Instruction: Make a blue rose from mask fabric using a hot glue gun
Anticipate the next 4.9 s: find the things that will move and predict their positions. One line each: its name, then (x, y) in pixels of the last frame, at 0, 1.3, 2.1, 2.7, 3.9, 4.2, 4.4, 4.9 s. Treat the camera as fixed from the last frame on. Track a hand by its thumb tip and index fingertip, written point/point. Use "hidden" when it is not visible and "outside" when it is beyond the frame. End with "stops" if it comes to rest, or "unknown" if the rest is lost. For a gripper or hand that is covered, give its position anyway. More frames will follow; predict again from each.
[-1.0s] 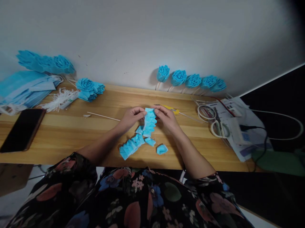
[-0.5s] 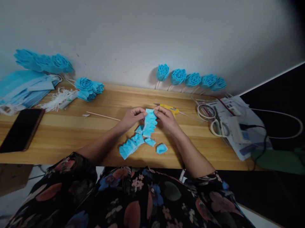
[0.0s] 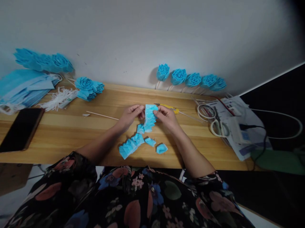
blue fabric petal strip: (150, 118) (149, 115) (150, 115) (150, 112) (149, 110) stops
left hand: (146, 106)/(143, 116) (148, 109)/(142, 115) (150, 112)/(144, 117) stops

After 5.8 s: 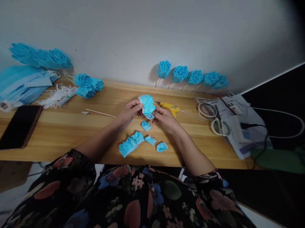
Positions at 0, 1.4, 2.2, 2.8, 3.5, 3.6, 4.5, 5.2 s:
blue fabric petal strip: (147, 104) (141, 97) (141, 97) (146, 103) (145, 102) (144, 101) (139, 96) (137, 95)
yellow hot glue gun: (171, 108) (171, 108) (171, 108) (171, 108) (170, 112) (170, 111) (178, 103) (163, 110)
left hand: (146, 104)/(141, 108) (142, 101)/(139, 103) (142, 100)/(138, 103) (146, 105)/(143, 105) (144, 104)/(141, 105) (143, 103)/(141, 104) (140, 99)/(136, 101) (139, 98)/(133, 100)
right hand: (148, 112)/(148, 114) (153, 108)/(154, 105) (150, 113)/(147, 112) (149, 113)/(148, 116) (174, 113)/(178, 122) (170, 116)/(174, 121) (172, 112)/(173, 109) (163, 113)/(157, 112)

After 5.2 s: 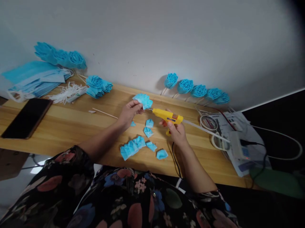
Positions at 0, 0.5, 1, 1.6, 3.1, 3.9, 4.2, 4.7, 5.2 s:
blue fabric petal strip: (143, 101) (144, 102) (145, 102) (145, 103) (146, 102) (145, 102) (148, 105) stops
yellow hot glue gun: (169, 118) (167, 118) (167, 118) (171, 117) (174, 117) (181, 121) stops
small blue fabric petal: (150, 124) (150, 124) (150, 124) (150, 124) (150, 124) (152, 120) (155, 117) stops
left hand: (145, 104)/(139, 105) (146, 105)/(141, 106) (145, 105)/(141, 106) (146, 104)/(140, 106) (146, 104)/(140, 106) (146, 105)/(143, 106) (149, 109)/(146, 109) (150, 110)/(148, 111) (150, 111)/(148, 111)
right hand: (167, 121)/(161, 120) (165, 122)/(160, 126) (164, 121)/(161, 127) (168, 120)/(165, 126) (173, 116)/(173, 121) (156, 116)/(156, 118) (158, 114)/(160, 112) (158, 112)/(161, 109) (157, 113)/(160, 109)

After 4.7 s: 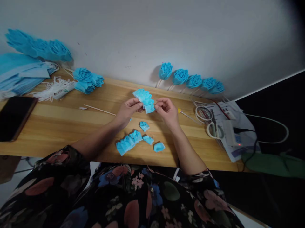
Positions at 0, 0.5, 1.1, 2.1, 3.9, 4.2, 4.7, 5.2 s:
blue fabric petal strip: (143, 98) (144, 99) (146, 101) (149, 106) stops
small blue fabric petal: (150, 108) (149, 109) (149, 109) (148, 113) stops
left hand: (145, 103)/(143, 104) (145, 105)/(143, 105) (148, 107)/(145, 103) (147, 106)/(144, 107) (146, 111)/(145, 105) (145, 109)/(143, 104) (146, 110)/(144, 104) (146, 107)/(144, 104)
right hand: (153, 105)/(156, 102) (152, 106)/(155, 101) (152, 106)/(154, 101) (148, 110)/(150, 98) (148, 112)/(152, 93) (149, 110)/(152, 93) (149, 110)/(151, 95) (149, 110)/(151, 96)

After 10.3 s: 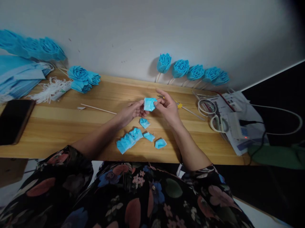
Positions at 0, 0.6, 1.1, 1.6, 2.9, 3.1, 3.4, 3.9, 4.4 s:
blue fabric petal strip: (150, 103) (160, 93) (150, 103) (147, 103) (139, 94) (139, 94) (139, 94) (141, 95) (141, 95)
yellow hot glue gun: (179, 106) (179, 106) (179, 106) (179, 106) (179, 106) (179, 106) (179, 106) (173, 105) (174, 100)
small blue fabric petal: (149, 107) (149, 108) (149, 108) (148, 108) (141, 98) stops
small blue fabric petal: (144, 123) (144, 123) (144, 123) (144, 123) (144, 123) (147, 115) (147, 113) stops
left hand: (145, 100)/(147, 107) (130, 88)/(127, 89) (142, 95)/(147, 106) (146, 103)/(144, 106) (137, 93)/(134, 98) (137, 93)/(135, 97) (137, 94)/(134, 98) (140, 94)/(137, 99) (140, 93)/(136, 99)
right hand: (151, 102)/(154, 89) (171, 91)/(170, 81) (153, 101)/(154, 88) (154, 100)/(153, 90) (146, 119)/(145, 120) (147, 112)/(147, 111) (157, 103)/(154, 99) (174, 109)/(176, 113) (176, 109)/(177, 103)

